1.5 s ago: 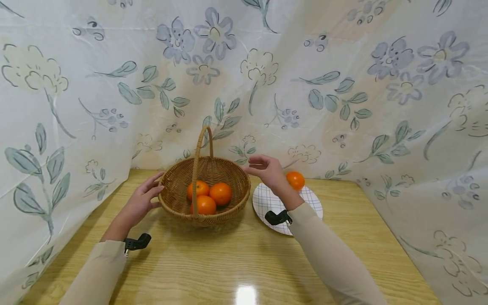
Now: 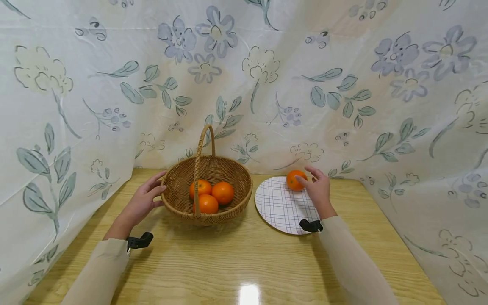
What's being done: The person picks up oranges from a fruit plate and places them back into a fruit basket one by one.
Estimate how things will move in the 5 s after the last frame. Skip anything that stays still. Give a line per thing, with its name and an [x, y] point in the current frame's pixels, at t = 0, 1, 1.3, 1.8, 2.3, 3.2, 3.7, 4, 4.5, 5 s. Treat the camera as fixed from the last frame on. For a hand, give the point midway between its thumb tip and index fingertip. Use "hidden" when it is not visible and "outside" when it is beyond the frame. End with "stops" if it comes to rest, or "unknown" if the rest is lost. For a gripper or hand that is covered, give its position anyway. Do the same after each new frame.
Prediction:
orange: [297, 180] [297, 180] [296, 180] [297, 180] [296, 180] [297, 181] [298, 183] [296, 182] [291, 183] [285, 183]
right hand: [303, 172] [297, 174] [298, 175] [298, 175] [298, 176] [299, 176] [300, 177] [299, 177] [294, 178] [287, 177]

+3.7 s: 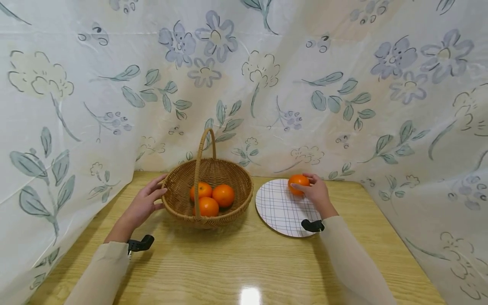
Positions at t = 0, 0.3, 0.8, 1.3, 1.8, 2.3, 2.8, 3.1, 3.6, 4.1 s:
orange: [299, 186] [297, 185] [292, 186] [285, 185] [277, 177] [263, 169] [248, 165] [239, 162] [226, 162] [219, 167]
right hand: [301, 179] [299, 179] [295, 180] [287, 179] [280, 171] [266, 164] [249, 160] [240, 156] [226, 158] [219, 163]

